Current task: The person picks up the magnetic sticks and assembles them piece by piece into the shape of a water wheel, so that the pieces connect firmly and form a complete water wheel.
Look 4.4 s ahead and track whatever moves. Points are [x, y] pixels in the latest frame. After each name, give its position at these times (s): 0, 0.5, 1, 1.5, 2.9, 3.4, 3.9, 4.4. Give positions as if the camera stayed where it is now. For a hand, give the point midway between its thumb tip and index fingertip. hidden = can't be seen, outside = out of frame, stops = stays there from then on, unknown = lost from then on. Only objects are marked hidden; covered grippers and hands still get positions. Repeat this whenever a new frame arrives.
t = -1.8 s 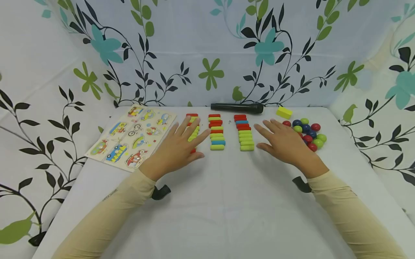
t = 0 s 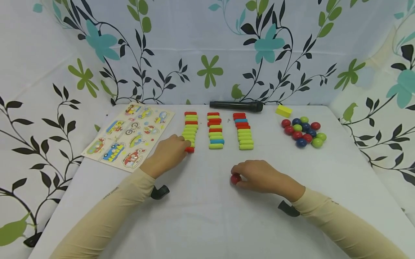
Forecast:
lime green magnetic stick: [246, 147] [246, 147] [246, 147] [244, 147] [237, 169] [233, 169] [231, 168] [228, 168]
lime green magnetic stick: [246, 142] [246, 142] [246, 142] [246, 142] [247, 143] [246, 155] [242, 178] [241, 176]
left hand: [185, 151] [193, 154] [193, 156] [225, 181] [232, 184] stops
right hand: [231, 181] [228, 183] [227, 181] [241, 149] [244, 145] [243, 157] [238, 180] [237, 173]

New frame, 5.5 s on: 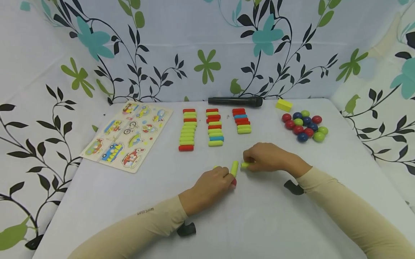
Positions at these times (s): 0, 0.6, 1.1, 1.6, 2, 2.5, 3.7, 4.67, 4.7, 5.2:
lime green magnetic stick: [235, 168] [233, 168] [228, 167] [224, 166] [222, 166] [221, 166] hidden hidden hidden hidden
lime green magnetic stick: [246, 165] [241, 179] [239, 176] [239, 173] [238, 172] [238, 172] [228, 168] hidden hidden hidden
lime green magnetic stick: [244, 131] [244, 131] [244, 131] [242, 132] [248, 142] [242, 184] [241, 175] [236, 173] stops
lime green magnetic stick: [244, 127] [244, 127] [244, 127] [244, 127] [244, 127] [244, 127] [245, 128] [251, 169] [250, 175] [242, 183]
right hand: [243, 165] [237, 180] [237, 171] [241, 133] [246, 146] [242, 184] [244, 132] [248, 167] [248, 172] [240, 184]

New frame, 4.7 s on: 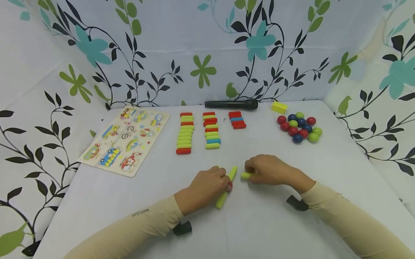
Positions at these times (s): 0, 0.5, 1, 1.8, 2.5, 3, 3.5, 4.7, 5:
lime green magnetic stick: [221, 201] [223, 200] [230, 201] [232, 201] [234, 201] [236, 199] stops
lime green magnetic stick: [233, 173] [232, 173] [226, 171] [221, 168] hidden hidden [220, 180] [218, 176] [218, 176]
lime green magnetic stick: [246, 176] [238, 184] [237, 179] [235, 176] [234, 175] stops
red magnetic stick: [239, 127] [239, 127] [239, 127] [237, 126] [247, 177] [237, 186] [237, 183] [241, 185] [241, 184]
dark blue magnetic ball: [297, 139] [297, 139] [297, 139] [297, 139] [297, 139] [297, 139] [297, 139] [291, 137] [249, 149]
left hand: [225, 185] [225, 186] [226, 186] [225, 187] [225, 187] [224, 187] [216, 184] [208, 191] [209, 191]
right hand: [244, 173] [237, 185] [234, 179] [236, 129] [244, 178] [235, 188] [235, 186] [282, 139] [246, 147]

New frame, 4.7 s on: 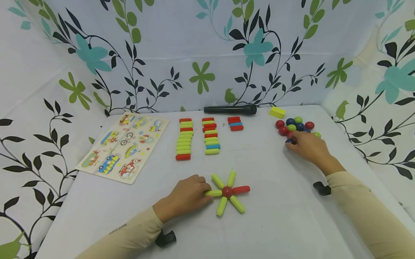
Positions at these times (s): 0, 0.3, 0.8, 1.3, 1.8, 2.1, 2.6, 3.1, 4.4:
red magnetic stick: [237, 129] [237, 129] [237, 129] [237, 129] [237, 129] [237, 129] [237, 129] [237, 129] [238, 137]
dark blue magnetic ball: [290, 142] [249, 154] [234, 166] [232, 166] [230, 167] [228, 165] stops
red magnetic ball: [292, 136] [292, 136] [292, 136] [292, 136] [281, 144] [274, 148] [263, 156] [248, 175] [247, 176]
right hand: [281, 143] [246, 151] [229, 163] [227, 164] [264, 132] [284, 132] [259, 153] [243, 173] [235, 140]

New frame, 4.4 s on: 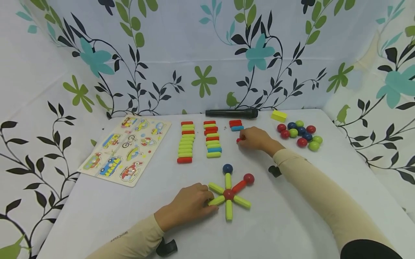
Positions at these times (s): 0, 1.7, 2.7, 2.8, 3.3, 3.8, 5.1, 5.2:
red magnetic stick: [239, 140] [238, 177] stops
red magnetic ball: [285, 135] [285, 135] [284, 134] [284, 134] [282, 138] [266, 138] [205, 187] [205, 188]
left hand: [212, 206] [212, 206] [209, 197] [209, 192] [210, 192] [210, 191] [184, 173] [182, 169]
right hand: [237, 144] [233, 175] [280, 133] [279, 134] [276, 136] [260, 138] [201, 188] [202, 187]

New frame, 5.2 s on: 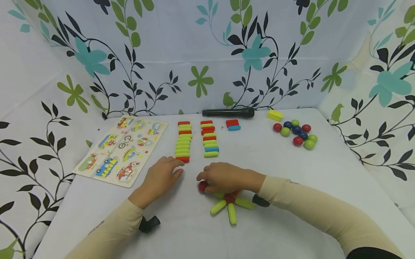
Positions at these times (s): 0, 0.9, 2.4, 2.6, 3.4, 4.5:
red magnetic stick: [183, 160] [192, 165] [213, 179] stops
red magnetic ball: [298, 142] [298, 142] [298, 142] [297, 141] [296, 141] [258, 207]
left hand: [180, 169] [190, 168] [209, 180] stops
right hand: [199, 187] [234, 184] [245, 164] unknown

